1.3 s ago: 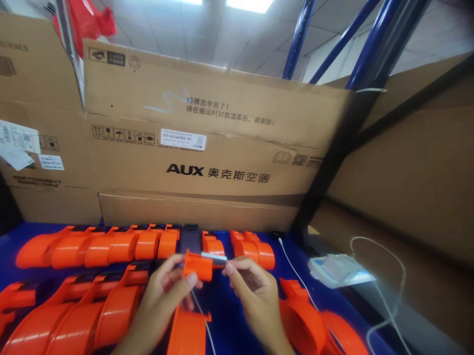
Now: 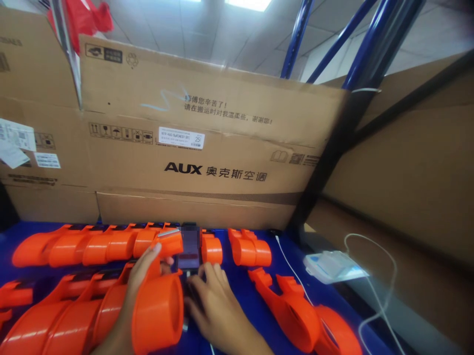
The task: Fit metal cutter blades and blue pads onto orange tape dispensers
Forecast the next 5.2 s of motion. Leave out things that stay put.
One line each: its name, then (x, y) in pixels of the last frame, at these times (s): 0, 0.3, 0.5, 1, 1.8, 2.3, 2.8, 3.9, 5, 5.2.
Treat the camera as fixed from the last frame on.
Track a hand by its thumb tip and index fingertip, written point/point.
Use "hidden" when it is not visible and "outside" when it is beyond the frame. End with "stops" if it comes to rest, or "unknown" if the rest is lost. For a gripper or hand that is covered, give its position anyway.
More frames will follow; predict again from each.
orange tape dispenser: hidden hidden (173, 303) (193, 312) (172, 306) (160, 302) (161, 304) (174, 312) (185, 315) (185, 315)
metal cutter blade: hidden hidden (182, 240) (200, 254) (181, 241) (170, 233) (172, 234) (188, 245) (193, 257) (192, 257)
black plastic blade cover: hidden hidden (207, 262) (207, 263) (184, 248) (172, 239) (173, 240) (187, 253) (192, 265) (192, 266)
right hand: (192, 298)/(189, 290) (193, 293)/(188, 286) (209, 269)/(206, 260) (217, 272)/(213, 259) (213, 269)/(209, 268) (187, 316)/(187, 315) (206, 280)/(203, 285) (212, 308)/(208, 297) (220, 271)/(212, 262) (213, 275)/(212, 272)

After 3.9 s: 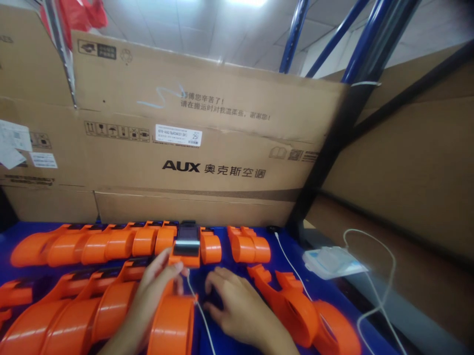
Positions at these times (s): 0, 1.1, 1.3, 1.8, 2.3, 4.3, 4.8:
orange tape dispenser: (173, 309) (184, 311) (183, 311) (185, 316) (184, 315) (178, 328) (178, 319)
metal cutter blade: (187, 243) (191, 254) (191, 254) (193, 256) (194, 257) hidden hidden
black plastic blade cover: (186, 250) (191, 263) (190, 263) (193, 265) (193, 266) hidden hidden
blue pad: hidden (218, 265) (210, 267) (205, 277) (207, 271) (194, 284) (182, 271)
left hand: (184, 257)/(185, 256) (197, 265)/(193, 250) (196, 255)/(194, 242) (198, 272)/(192, 256) (199, 274)/(195, 252) (193, 279)/(205, 266) (182, 268)/(199, 259)
right hand: (212, 304)/(208, 293) (218, 268)/(210, 259) (211, 272)/(211, 269) (206, 282)/(210, 291) (226, 266)/(218, 263) (223, 260)/(231, 280) (217, 265)/(208, 257)

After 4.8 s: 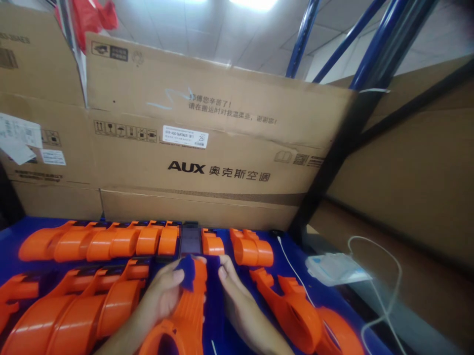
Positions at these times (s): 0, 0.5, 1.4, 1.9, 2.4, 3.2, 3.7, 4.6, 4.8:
orange tape dispenser: (182, 320) (206, 304) (201, 295) (197, 267) (192, 267) (196, 291) (244, 247) (225, 237) (225, 237)
blue pad: (187, 272) (195, 276) (189, 284) hidden hidden (187, 261) hidden hidden hidden
left hand: (187, 269)/(203, 261) (194, 277)/(190, 246) (189, 285)/(184, 244) (197, 273)/(187, 254) (196, 274)/(186, 253) (178, 245)/(181, 242) (178, 249)/(185, 243) (179, 250)/(185, 250) (181, 252)/(187, 252)
right hand: (221, 268)/(212, 260) (223, 273)/(219, 255) (211, 293)/(215, 257) (205, 292)/(211, 259) (202, 298)/(211, 258) outside/(204, 268) (233, 265)/(245, 234) (225, 237)/(235, 222) (225, 237)/(237, 223)

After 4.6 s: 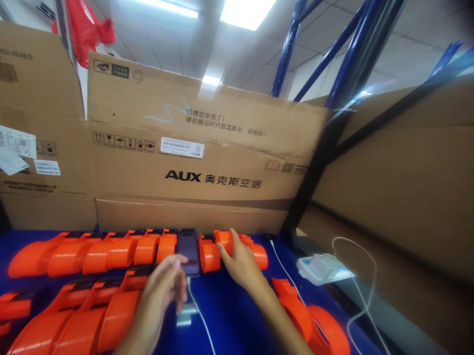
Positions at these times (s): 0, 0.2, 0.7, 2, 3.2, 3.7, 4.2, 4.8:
orange tape dispenser: (246, 245) (246, 245) (243, 252) hidden hidden (178, 306) (182, 309) (181, 305)
metal cutter blade: (190, 309) (190, 309) (190, 309) (190, 309) (215, 257) (211, 248) (210, 253) (202, 246)
right hand: (222, 242)/(230, 228) (221, 243)/(232, 229) (249, 268)/(236, 241) (191, 325)/(191, 307) (216, 258)/(214, 264) (214, 246)/(211, 252) (212, 252)/(208, 258) (216, 256)/(210, 249)

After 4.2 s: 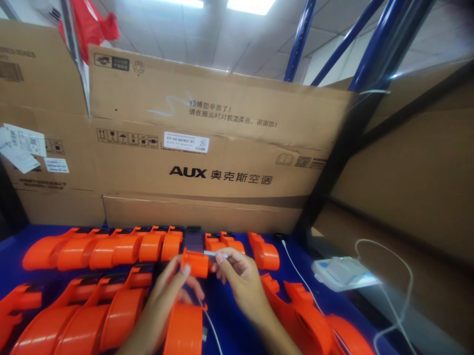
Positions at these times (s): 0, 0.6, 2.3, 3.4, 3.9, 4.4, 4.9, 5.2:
orange tape dispenser: (185, 313) (183, 309) (171, 308) (189, 312) (200, 319) (194, 322) stops
metal cutter blade: (214, 254) (206, 246) (185, 241) (199, 251) (204, 259) (200, 257) (201, 257) (198, 261)
black plastic blade cover: hidden hidden hidden (220, 258) (204, 268) (197, 266) (198, 265) (197, 270)
left hand: (191, 261)/(195, 266) (187, 257)/(189, 267) (179, 254)/(182, 279) (192, 266)/(194, 269) (202, 285)/(198, 264) (200, 277)/(200, 265) stops
right hand: (217, 253)/(214, 259) (221, 257)/(216, 250) (201, 297)/(199, 299) (220, 263)/(217, 257) (215, 280)/(205, 261) (243, 286)/(244, 284) (238, 301)/(228, 294) (222, 276)/(218, 262)

